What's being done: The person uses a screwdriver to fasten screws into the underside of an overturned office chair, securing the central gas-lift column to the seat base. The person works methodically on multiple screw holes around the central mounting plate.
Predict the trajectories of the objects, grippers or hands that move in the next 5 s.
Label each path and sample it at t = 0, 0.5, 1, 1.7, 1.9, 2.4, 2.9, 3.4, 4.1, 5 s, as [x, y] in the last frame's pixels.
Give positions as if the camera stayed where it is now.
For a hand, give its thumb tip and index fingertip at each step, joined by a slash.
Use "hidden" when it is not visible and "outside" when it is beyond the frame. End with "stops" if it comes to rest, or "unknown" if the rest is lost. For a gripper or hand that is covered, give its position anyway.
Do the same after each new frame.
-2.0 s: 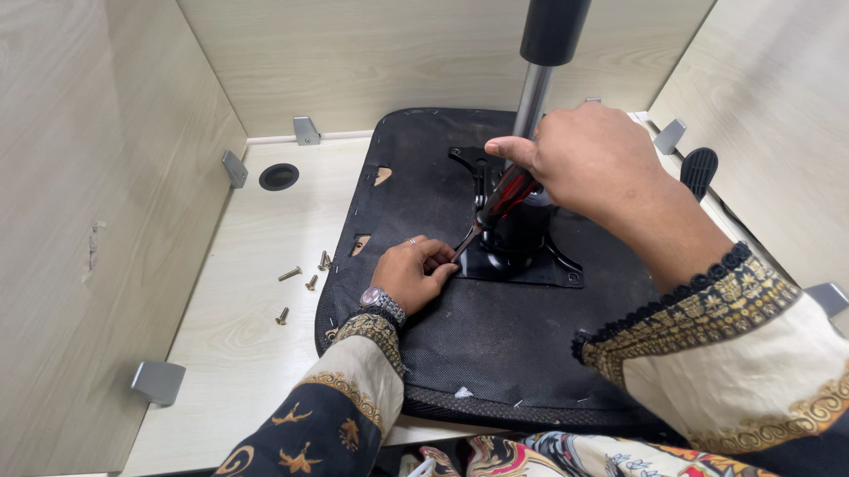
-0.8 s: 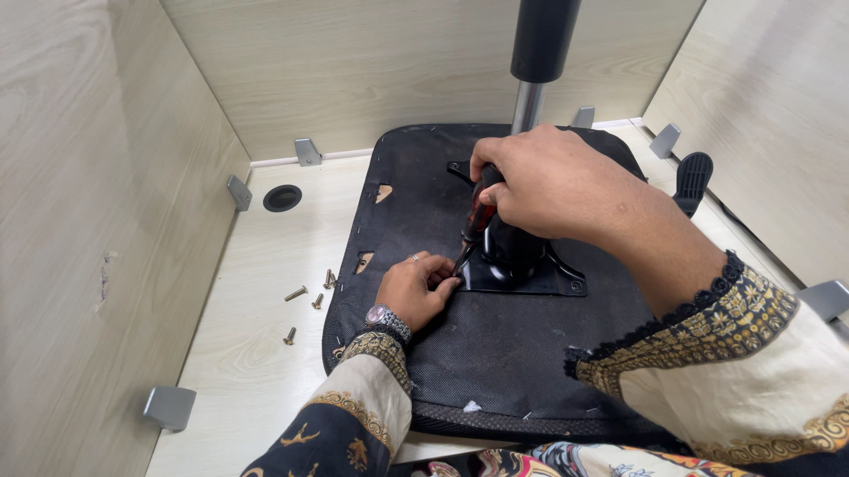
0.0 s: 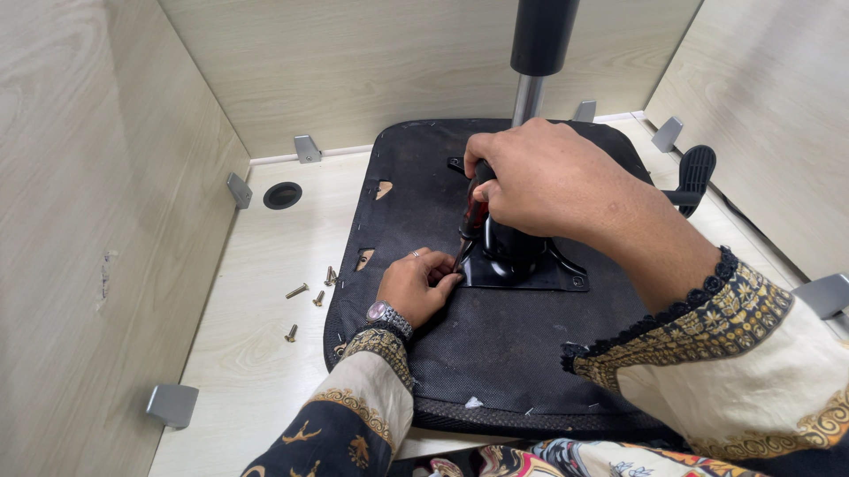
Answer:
red and black screwdriver: [476, 209] [476, 210] [471, 211] [471, 213] [470, 213] [468, 214] [467, 215] [465, 215] [479, 218] [459, 215]
right hand: [492, 190]/[485, 176] [483, 195]/[484, 175] [484, 193]/[480, 176] [483, 194]/[479, 176] [482, 195]/[479, 177] [475, 196]/[476, 179] [475, 197]/[475, 179] [473, 199]/[475, 178] [457, 190]/[525, 204] [462, 201]/[462, 181]

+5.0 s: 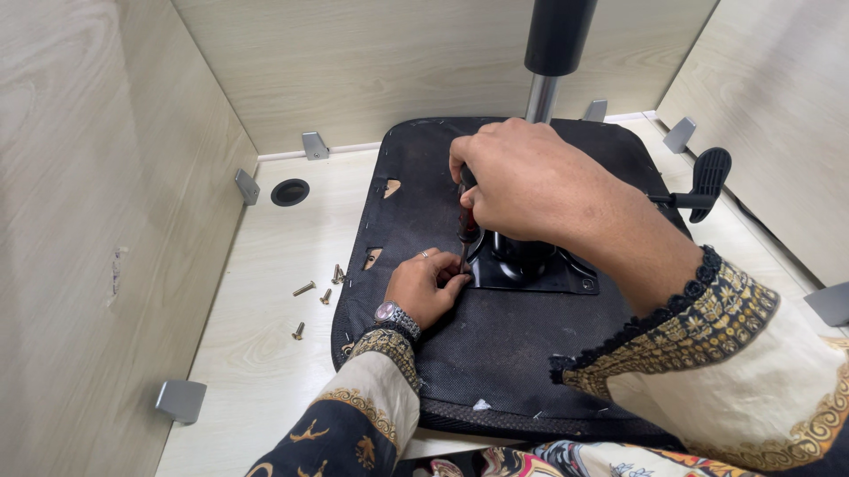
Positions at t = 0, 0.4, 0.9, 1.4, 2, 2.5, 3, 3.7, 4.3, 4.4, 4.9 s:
red and black screwdriver: [468, 216] [468, 219] [480, 218] [474, 220] [478, 224] [478, 214] [472, 212] [485, 211] [492, 214] [490, 214] [452, 209]
right hand: [472, 202]/[471, 182] [447, 188]/[494, 189] [478, 202]/[484, 182] [454, 199]/[500, 197] [479, 206]/[483, 192] [445, 185]/[507, 183] [462, 221]/[466, 198] [441, 181]/[522, 191] [497, 214]/[493, 193] [499, 210]/[494, 194] [430, 237]/[460, 231]

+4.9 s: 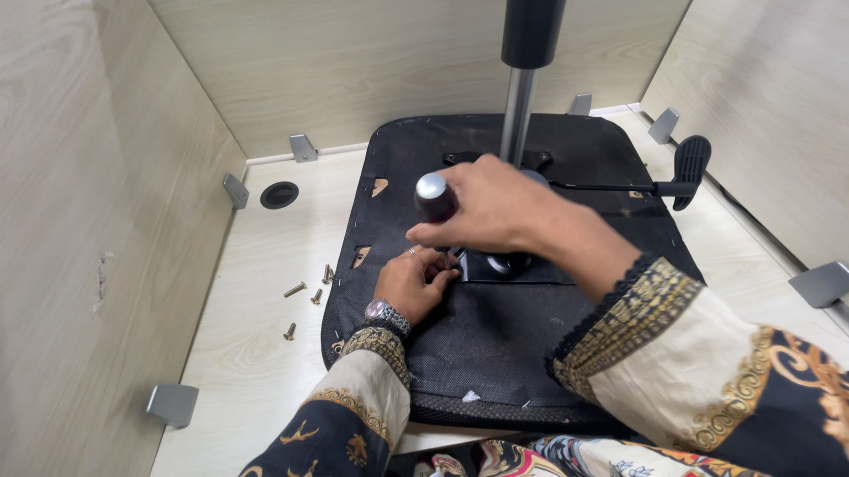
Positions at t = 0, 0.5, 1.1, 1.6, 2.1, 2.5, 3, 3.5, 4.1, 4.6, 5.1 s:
red and black screwdriver: [436, 205] [452, 172] [421, 192] [332, 249] [338, 263] [353, 261] [507, 238] [714, 213] [744, 212] [726, 176] [691, 167]
brass screw: [454, 262] [618, 246] stops
brass screw: [328, 274] [328, 274] hidden hidden hidden hidden hidden [617, 221] [624, 259] stops
left hand: [452, 274]/[445, 269] [437, 270]/[435, 246] [335, 261]/[327, 240] [322, 285]/[326, 264] [322, 286]/[331, 272] [303, 265]/[307, 257] [423, 206]/[426, 205] [586, 227]/[585, 213] [602, 261]/[601, 255] [612, 274]/[596, 266] [603, 275]/[595, 261]
right hand: [415, 234]/[446, 227] [429, 197]/[456, 207] [379, 196]/[394, 196] [300, 257]/[316, 237] [305, 273]/[322, 249] [318, 271]/[331, 244] [472, 232]/[487, 234] [698, 187]/[693, 202] [720, 185]/[716, 206] [691, 157]/[696, 184] [651, 154]/[665, 178]

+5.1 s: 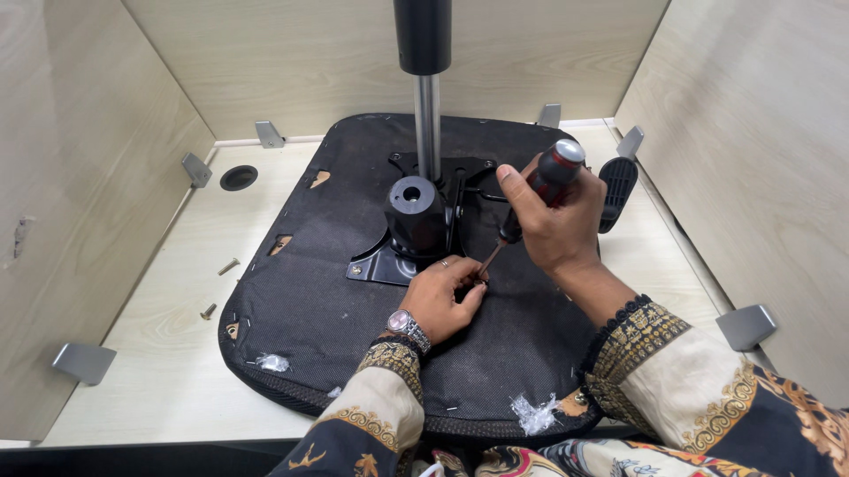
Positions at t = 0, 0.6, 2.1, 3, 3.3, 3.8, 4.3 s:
red and black screwdriver: [541, 189] [529, 188] [508, 202] [510, 193] [502, 214] [505, 208] [495, 208]
right hand: [503, 172]/[521, 198] [486, 178]/[508, 195] [491, 202]/[517, 178] [505, 209]/[496, 174] [501, 208]/[519, 188] [504, 228]/[494, 191] [477, 184]/[536, 193]

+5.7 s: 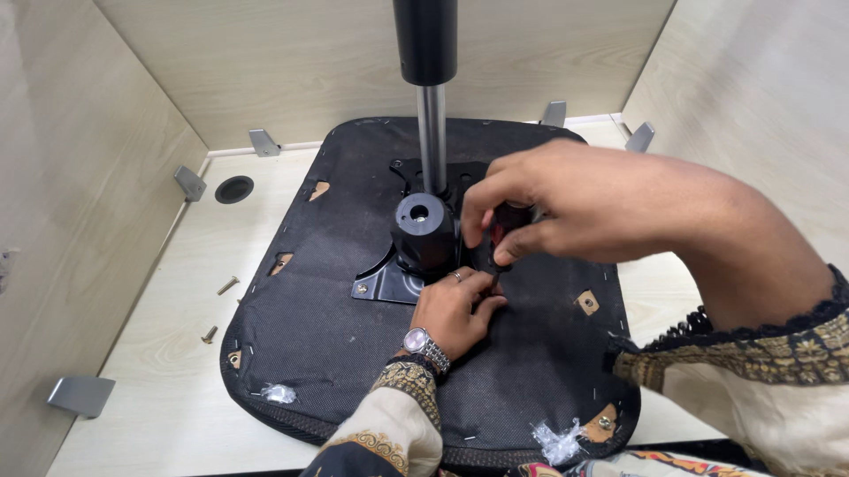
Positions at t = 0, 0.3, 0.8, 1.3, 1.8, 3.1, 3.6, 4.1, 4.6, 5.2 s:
red and black screwdriver: [507, 225] [519, 226] [541, 216] [539, 235] [557, 223] [529, 216] [531, 222] [531, 210] [537, 229] [540, 221]
right hand: [490, 260]/[468, 234] [494, 210]/[517, 202] [540, 232]/[559, 201] [524, 228]/[570, 188] [558, 236]/[574, 206] [518, 247]/[501, 203] [510, 202]/[567, 194] [537, 213]/[530, 188] [513, 208]/[564, 190] [512, 190]/[596, 202]

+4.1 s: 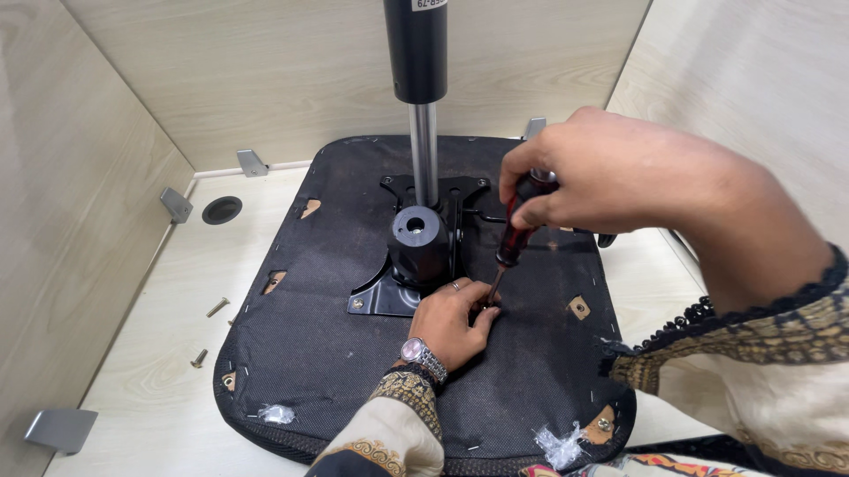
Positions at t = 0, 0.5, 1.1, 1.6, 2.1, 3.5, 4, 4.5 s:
red and black screwdriver: [520, 223] [526, 241] [529, 233] [518, 234] [521, 228] [524, 228] [510, 236] [511, 241]
right hand: [525, 225]/[518, 202] [503, 222]/[550, 204] [500, 205]/[580, 214] [510, 218]/[530, 196] [524, 241]/[504, 203] [532, 246]/[518, 216] [479, 208]/[537, 217] [500, 221]/[534, 218]

